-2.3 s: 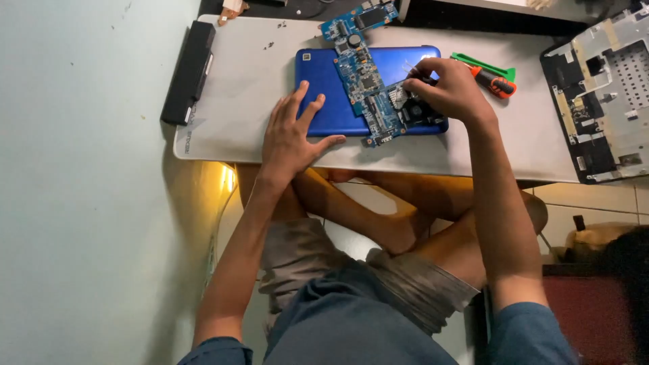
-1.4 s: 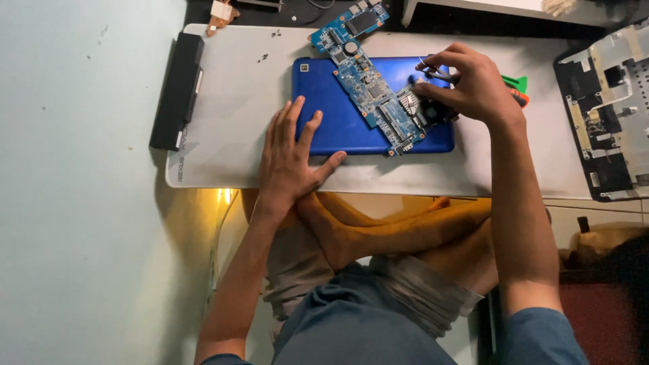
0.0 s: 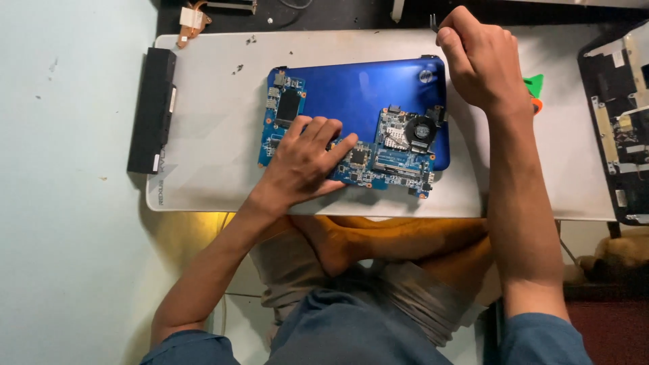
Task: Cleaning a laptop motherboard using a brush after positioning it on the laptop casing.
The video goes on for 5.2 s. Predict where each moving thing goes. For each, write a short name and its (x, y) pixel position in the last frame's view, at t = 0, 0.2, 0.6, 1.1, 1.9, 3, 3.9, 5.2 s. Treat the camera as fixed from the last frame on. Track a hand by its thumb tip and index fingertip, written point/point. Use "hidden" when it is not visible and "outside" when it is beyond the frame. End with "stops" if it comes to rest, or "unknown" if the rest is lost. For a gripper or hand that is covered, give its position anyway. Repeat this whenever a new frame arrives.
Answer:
blue laptop motherboard: (347, 154) (351, 150) (367, 116) (340, 128) (334, 138) (329, 146) stops
black curved tweezers: (436, 28) (439, 59) (433, 75) (448, 29) (440, 84) (435, 97) stops
orange and black screwdriver: (534, 104) (534, 104) (534, 104) hidden hidden (492, 51) (450, 60) (393, 91)
small cooling fan with heatsink: (412, 133) (415, 126) (430, 92) (402, 99) (393, 99) (390, 106) stops
left hand: (341, 180)/(353, 134) (363, 178)/(355, 131) (367, 141)/(370, 91) (363, 165)/(348, 106) (378, 134)/(391, 69) (374, 142)/(380, 81) (376, 143)/(393, 81) (369, 145)/(386, 80)
right hand: (444, 32)/(446, 41) (409, 75)/(425, 57) (409, 105)/(415, 66) (447, 26)/(447, 39) (441, 63)/(442, 52) (506, 28)/(504, 31) (457, 29)/(464, 44) (420, 55)/(412, 59)

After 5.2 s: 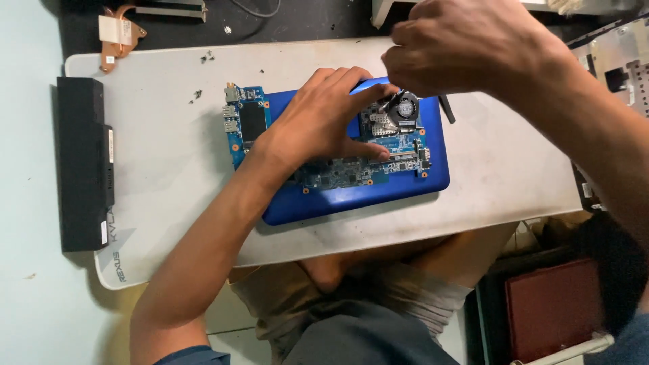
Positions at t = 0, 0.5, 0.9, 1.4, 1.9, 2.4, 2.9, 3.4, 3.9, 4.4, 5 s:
orange and black screwdriver: (398, 97) (431, 63) (432, 61) (430, 58) (436, 59) (439, 61) (436, 61) (434, 61) (419, 89) (410, 99) (404, 109)
left hand: (378, 157)/(394, 88) (388, 157)/(403, 89) (389, 161)/(401, 89) (391, 159)/(398, 86) (391, 156)/(399, 86) (391, 161)/(400, 86) (391, 159)/(400, 86) (390, 160)/(399, 87) (392, 158)/(397, 82) (391, 160)/(398, 83) (391, 165)/(398, 90)
right hand: (427, 58)/(419, 64) (438, 60)/(448, 37) (432, 76)/(441, 29) (430, 45)/(439, 19) (429, 37)/(454, 22) (432, 74)/(449, 26) (436, 66)/(442, 26) (431, 53)/(447, 29) (416, 82)/(423, 59) (405, 89)/(413, 73) (389, 105)/(444, 106)

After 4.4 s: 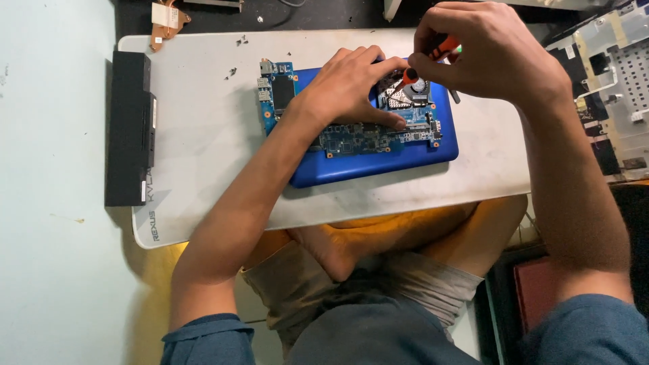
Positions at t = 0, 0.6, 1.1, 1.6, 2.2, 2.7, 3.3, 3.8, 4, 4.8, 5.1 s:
orange and black screwdriver: (422, 66) (417, 74) (408, 68) (399, 62) (408, 69) (394, 83) (402, 69) (409, 57) (411, 70) (402, 81) (401, 79)
left hand: (402, 131)/(407, 61) (402, 134)/(408, 67) (400, 127)/(385, 87) (397, 129)/(382, 83) (395, 130)/(398, 74) (397, 131)/(397, 67) (399, 127)/(380, 96) (399, 123)/(396, 76) (398, 127)/(398, 68) (391, 123)/(396, 76) (395, 125)/(387, 81)
right hand: (417, 58)/(425, 41) (404, 70)/(452, 71) (410, 70)/(421, 60) (373, 51)/(381, 46) (388, 54)/(427, 52) (415, 77)/(442, 78) (389, 75)/(396, 80) (391, 38)/(399, 39) (397, 62)/(424, 57) (402, 86)/(418, 72) (396, 85)/(425, 87)

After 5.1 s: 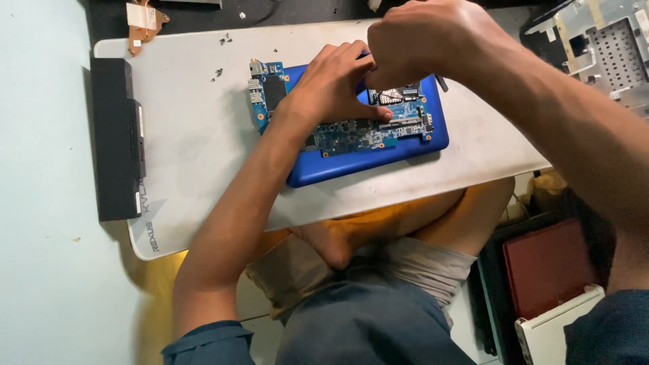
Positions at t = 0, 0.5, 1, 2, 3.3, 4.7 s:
orange and black screwdriver: (390, 72) (388, 70) (386, 67) (404, 67) stops
left hand: (385, 118)/(375, 74) (386, 123)/(369, 86) (393, 121)/(376, 72) (389, 125)/(383, 59) stops
right hand: (385, 79)/(415, 80) (397, 64)/(413, 72) (362, 62)/(364, 54) (404, 78)/(397, 48) (403, 67)/(400, 28) (409, 72)/(402, 32)

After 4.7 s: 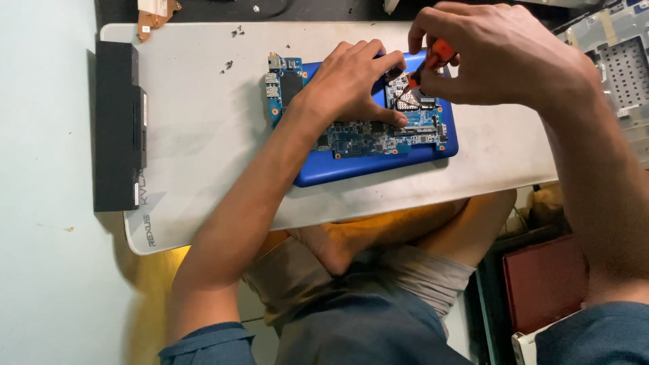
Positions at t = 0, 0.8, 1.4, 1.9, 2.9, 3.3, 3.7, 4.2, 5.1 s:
orange and black screwdriver: (424, 69) (461, 69) (457, 82) (454, 82) (447, 82) (453, 78) (455, 78) (448, 81) (444, 76)
left hand: (402, 129)/(400, 67) (402, 128)/(401, 68) (400, 128)/(401, 67) (394, 119)/(400, 68) (394, 117)/(399, 67) (394, 118)/(401, 68) stops
right hand: (429, 79)/(425, 38) (457, 67)/(468, 39) (456, 80)/(467, 64) (432, 93)/(464, 97) (439, 43)/(466, 59) (444, 79)/(459, 61) (434, 69)/(474, 63) (443, 93)/(447, 56) (432, 88)/(459, 49)

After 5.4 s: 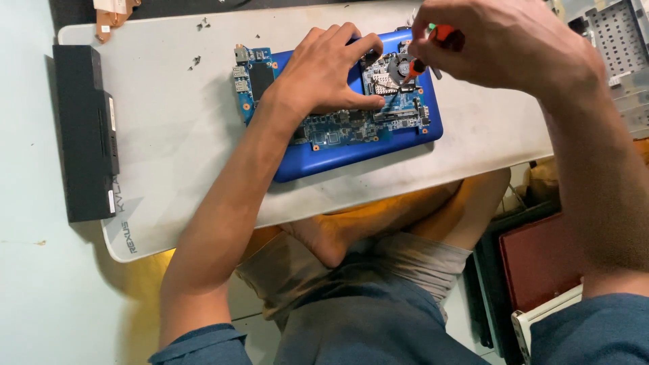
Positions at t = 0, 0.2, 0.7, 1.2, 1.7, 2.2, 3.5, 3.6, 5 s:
orange and black screwdriver: (424, 59) (422, 54) (426, 50) (432, 37) (460, 48) (437, 61) (482, 86) (477, 86) (509, 100)
left hand: (379, 104)/(378, 49) (378, 104)/(377, 49) (378, 102)/(376, 50) (378, 101)/(379, 48) (380, 84)/(382, 51) (388, 78)/(386, 62) (389, 84)/(383, 63) (388, 80)/(387, 57) (383, 85)/(381, 42)
right hand: (421, 53)/(429, 31) (409, 65)/(435, 27) (414, 66)/(435, 22) (430, 33)/(446, 2) (432, 63)/(429, 36) (410, 83)/(410, 43) (468, 91)/(473, 74) (454, 76)/(461, 65) (414, 59)/(424, 65)

